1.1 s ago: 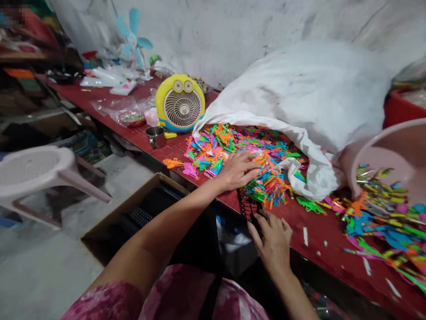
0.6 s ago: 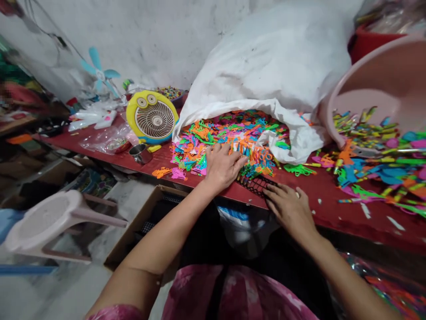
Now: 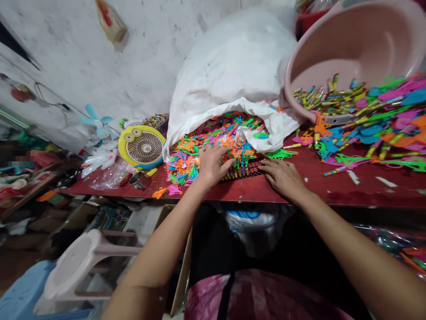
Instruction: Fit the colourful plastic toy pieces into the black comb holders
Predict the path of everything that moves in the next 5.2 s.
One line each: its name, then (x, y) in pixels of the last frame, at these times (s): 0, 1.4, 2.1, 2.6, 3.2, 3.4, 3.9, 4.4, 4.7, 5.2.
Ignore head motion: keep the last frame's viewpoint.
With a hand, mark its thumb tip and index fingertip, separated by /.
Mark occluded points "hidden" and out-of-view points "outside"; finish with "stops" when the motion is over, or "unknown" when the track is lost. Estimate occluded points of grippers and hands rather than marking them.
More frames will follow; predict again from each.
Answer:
left hand: (234, 160)/(232, 152) (233, 161)/(232, 159) (232, 156)/(233, 158) (230, 159)/(230, 152) (233, 179)/(233, 170) (228, 174)/(227, 172) (223, 174)/(222, 167) (222, 174)/(221, 170) stops
right hand: (265, 172)/(258, 168) (265, 173)/(258, 168) (264, 173)/(258, 167) (264, 173)/(258, 167) (264, 174)/(257, 168) (259, 179)/(254, 176) (254, 189)/(247, 186) stops

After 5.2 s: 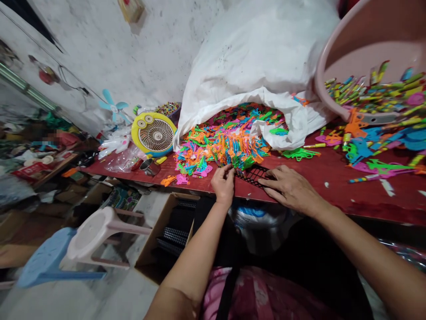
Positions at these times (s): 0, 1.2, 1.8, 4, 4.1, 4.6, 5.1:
black comb holder with colourful pieces: (244, 167) (242, 164) (232, 164) (236, 172) stops
left hand: (232, 170)/(232, 166) (237, 182)/(239, 176) (237, 184)/(238, 178) unknown
right hand: (266, 188)/(258, 182) (265, 174)/(255, 164) (232, 156)/(233, 151) (252, 195)/(245, 187) (256, 193)/(248, 186) (275, 168)/(272, 163) (272, 174)/(266, 171)

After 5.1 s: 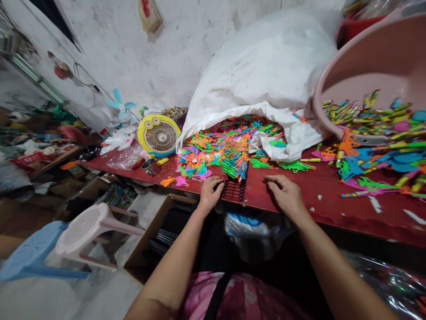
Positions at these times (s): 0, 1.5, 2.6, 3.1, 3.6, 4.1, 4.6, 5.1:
black comb holder with colourful pieces: (236, 177) (239, 175) (236, 169) (235, 170) (234, 172) (232, 171) stops
left hand: (223, 184)/(225, 182) (227, 187)/(229, 179) (240, 159)/(238, 156) (239, 157)/(237, 157) (240, 157)/(237, 156) (245, 159)/(240, 152) (207, 166)/(211, 165) (216, 191)/(216, 182)
right hand: (269, 182)/(263, 179) (246, 175)/(248, 176) (247, 178)/(245, 174) (247, 179)/(243, 178) (242, 182)/(236, 179) stops

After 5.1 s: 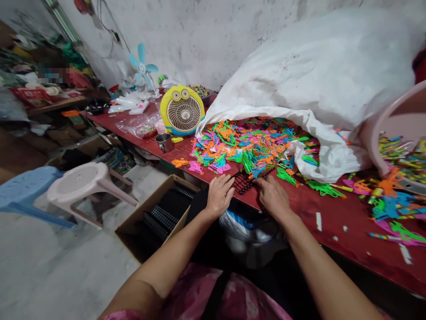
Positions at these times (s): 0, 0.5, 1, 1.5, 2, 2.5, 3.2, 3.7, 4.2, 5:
black comb holder with colourful pieces: (253, 172) (251, 171) (255, 178) (258, 180) (259, 179) (258, 175) (258, 175) (258, 175) (247, 172) (250, 172)
orange plastic toy piece: (389, 184) (389, 184) (389, 184) (389, 184) (389, 184) (389, 184) (385, 184) (384, 178) (351, 171) (274, 182)
left hand: (233, 188)/(235, 179) (235, 192)/(236, 181) (255, 217)/(252, 198) (260, 217)/(260, 201) (260, 215)/(260, 200) (255, 213)/(262, 202) (256, 212)/(263, 202) (255, 211)/(254, 202) (255, 192)/(234, 172) (247, 180)/(237, 159)
right hand: (262, 187)/(253, 181) (260, 186)/(254, 181) (271, 188)/(265, 187) (274, 189)/(267, 186) (274, 191)/(266, 184) (361, 210)/(353, 206) (383, 194)/(394, 198) (371, 189)/(376, 194) (337, 186)/(341, 185) (264, 188)/(265, 185)

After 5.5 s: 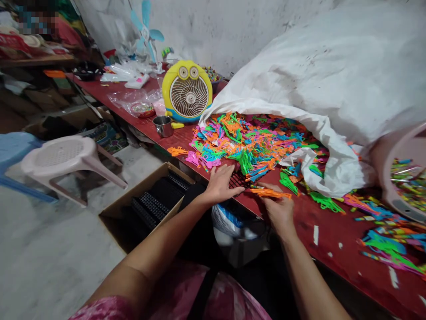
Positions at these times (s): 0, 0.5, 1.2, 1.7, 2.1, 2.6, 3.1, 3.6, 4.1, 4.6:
black comb holder with colourful pieces: (252, 169) (251, 169) (260, 175) (271, 184) (273, 185) (267, 184) (265, 184) (262, 190) (260, 187) (261, 184)
orange plastic toy piece: (270, 193) (259, 182) (272, 191) (297, 209) (293, 209) (287, 207) (287, 206) (277, 194) (273, 185) (273, 181)
left hand: (243, 189)/(236, 165) (244, 196)/(237, 171) (255, 210)/(241, 179) (262, 230)/(257, 200) (259, 226)/(258, 203) (279, 225)/(271, 206) (309, 189)/(301, 174) (298, 184)/(308, 180) (288, 190)/(307, 185) (289, 189)/(310, 174)
right hand: (260, 192)/(259, 185) (253, 187)/(253, 189) (260, 192)/(261, 191) (277, 204)/(281, 201) (277, 205)/(278, 207) (275, 204)/(272, 202) (275, 202)/(272, 198) (274, 196)/(270, 197) (268, 195)/(264, 193) (265, 189)/(263, 189)

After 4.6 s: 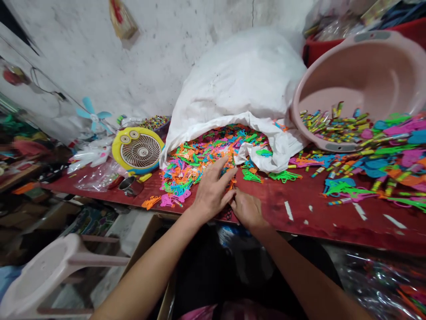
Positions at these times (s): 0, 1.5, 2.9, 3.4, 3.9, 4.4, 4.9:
black comb holder with colourful pieces: (225, 193) (214, 179) (208, 183) stops
orange plastic toy piece: (231, 185) (202, 190) (193, 194) (192, 196) (193, 196) (193, 196) (185, 202)
left hand: (234, 189)/(238, 171) (209, 196)/(201, 188) (204, 194)/(192, 188) (201, 194)/(196, 192) (203, 196)/(201, 197) (203, 197)/(202, 199) (195, 201)/(194, 200)
right hand: (230, 195)/(232, 195) (228, 172)/(220, 160) (208, 182)/(197, 179) (204, 187)/(198, 178) (200, 185)/(199, 177) (200, 189)/(198, 175) (220, 196)/(213, 177)

